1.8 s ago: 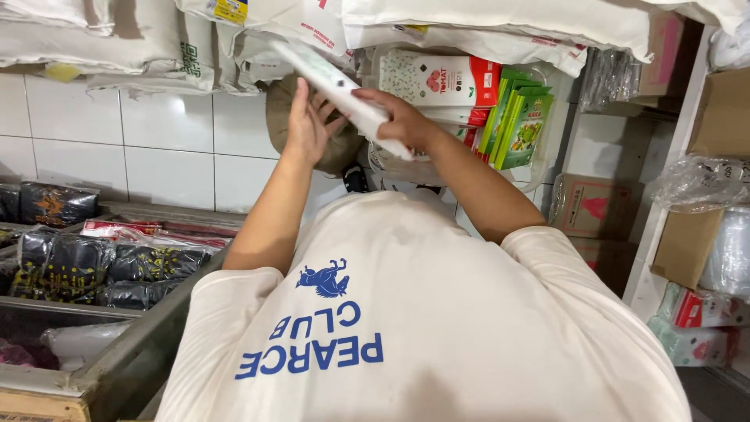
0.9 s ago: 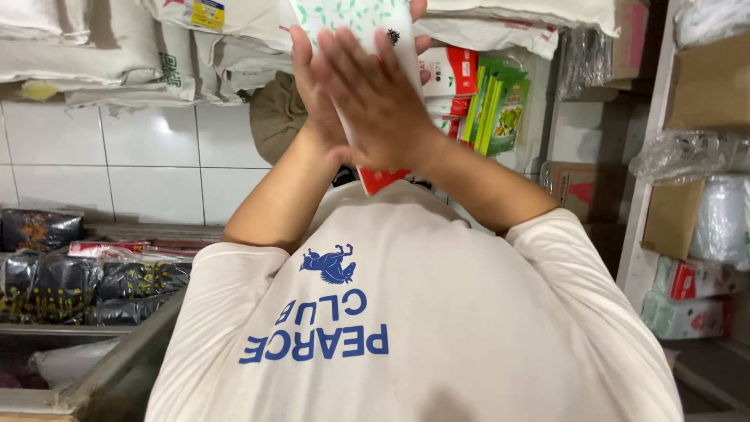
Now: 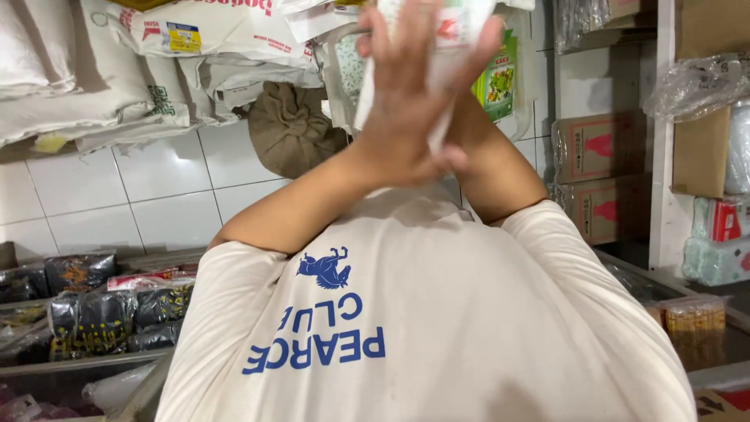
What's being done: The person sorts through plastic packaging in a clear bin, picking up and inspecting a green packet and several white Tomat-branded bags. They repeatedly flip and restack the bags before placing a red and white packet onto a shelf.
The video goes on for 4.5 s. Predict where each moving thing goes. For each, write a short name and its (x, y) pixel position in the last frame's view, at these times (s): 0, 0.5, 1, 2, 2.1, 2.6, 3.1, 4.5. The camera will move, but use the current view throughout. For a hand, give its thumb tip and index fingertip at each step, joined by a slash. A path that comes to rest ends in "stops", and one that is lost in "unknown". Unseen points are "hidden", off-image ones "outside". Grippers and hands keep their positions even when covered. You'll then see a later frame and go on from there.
white and red Tomat packet: (431, 53) (425, 67) (426, 85) (739, 138) outside outside outside outside
left hand: (452, 133)/(452, 42) (489, 132)/(488, 37) unknown
right hand: (476, 42)/outside (485, 60)/(434, 1) (432, 103)/(415, 33) outside outside outside outside outside

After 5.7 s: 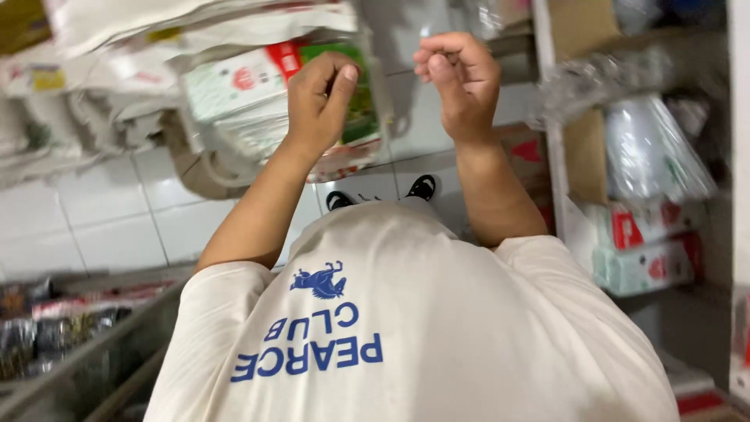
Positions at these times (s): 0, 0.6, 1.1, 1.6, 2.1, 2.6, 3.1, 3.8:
white and red Tomat packet: (240, 81) (240, 81) (240, 81) (240, 100) (102, 114) (40, 135) (65, 133) outside
left hand: (349, 68)/(351, 76) (128, 123)/(152, 121) (76, 150)/(107, 148) (38, 129)/(69, 131) (14, 120)/(54, 83) outside outside outside
right hand: (436, 60)/(428, 48) (246, 93)/(238, 86) (265, 114)/(235, 80) (256, 118)/(218, 79) (78, 132)/(64, 71) outside outside/(24, 50) (42, 155)/(33, 67)

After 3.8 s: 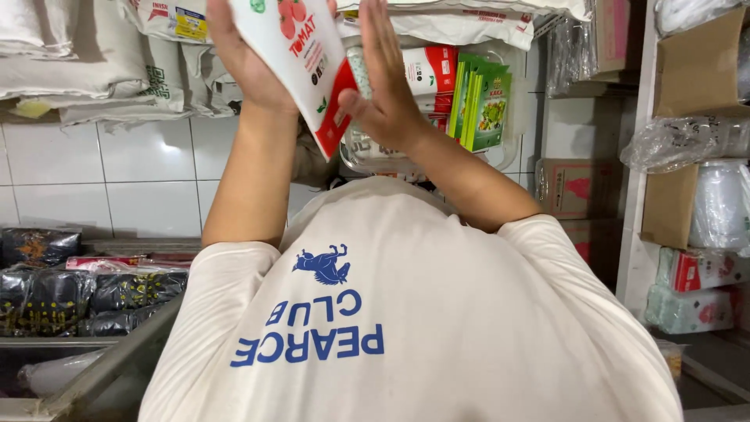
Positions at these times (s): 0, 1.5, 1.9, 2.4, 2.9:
white and red Tomat packet: (302, 41) (391, 71) (367, 79) (483, 84) (613, 138)
left hand: (218, 3)/outside (337, 13)/outside (348, 59)/(366, 46) (437, 128)/(444, 124) (566, 170)/(570, 167)
right hand: (339, 104)/(361, 17) (446, 59)/(363, 34) (378, 54)/(391, 3) (557, 28)/(553, 22) unknown

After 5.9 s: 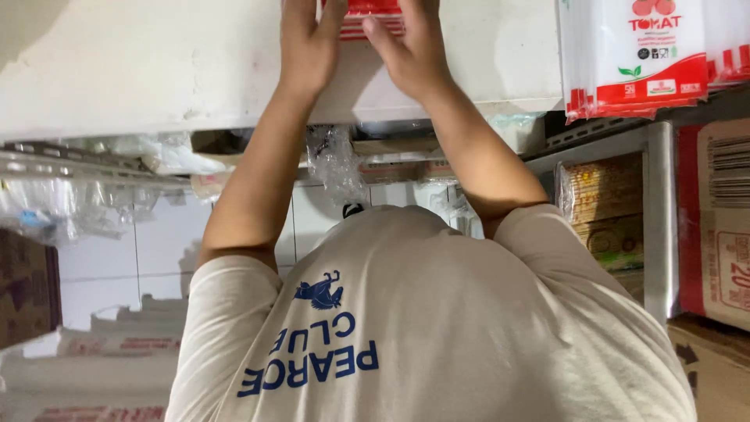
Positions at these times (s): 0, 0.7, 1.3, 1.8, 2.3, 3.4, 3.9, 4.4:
left hand: outside (327, 271)/(340, 274) outside outside outside outside outside outside
right hand: (373, 23)/outside (385, 216)/(384, 221) outside outside outside outside unknown

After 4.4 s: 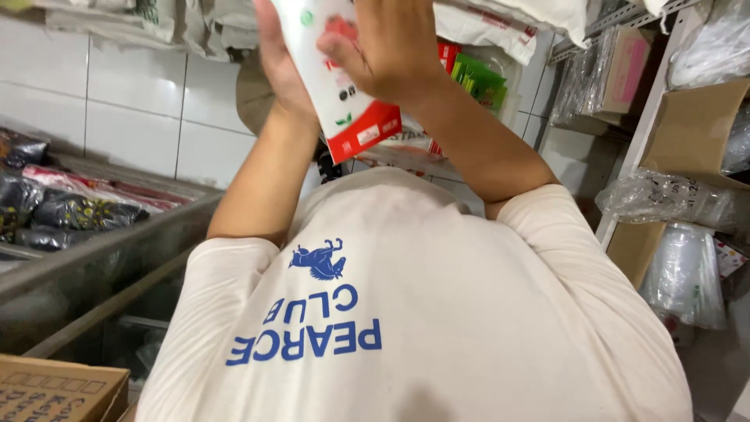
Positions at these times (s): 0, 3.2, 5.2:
white and red Tomat packet: (340, 56) (547, 152) outside
left hand: (259, 2)/outside (469, 180)/(480, 185) outside

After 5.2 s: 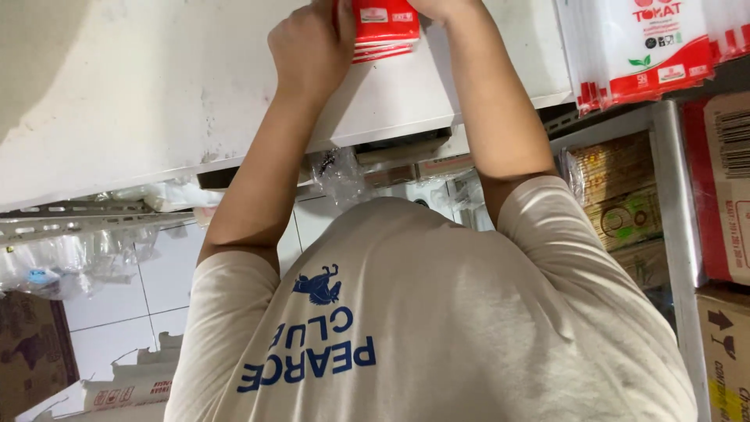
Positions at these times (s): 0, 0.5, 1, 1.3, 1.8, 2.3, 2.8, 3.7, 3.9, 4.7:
white and red Tomat packet: (382, 14) (378, 21) (374, 28) (371, 33) (371, 33) hidden hidden hidden hidden hidden

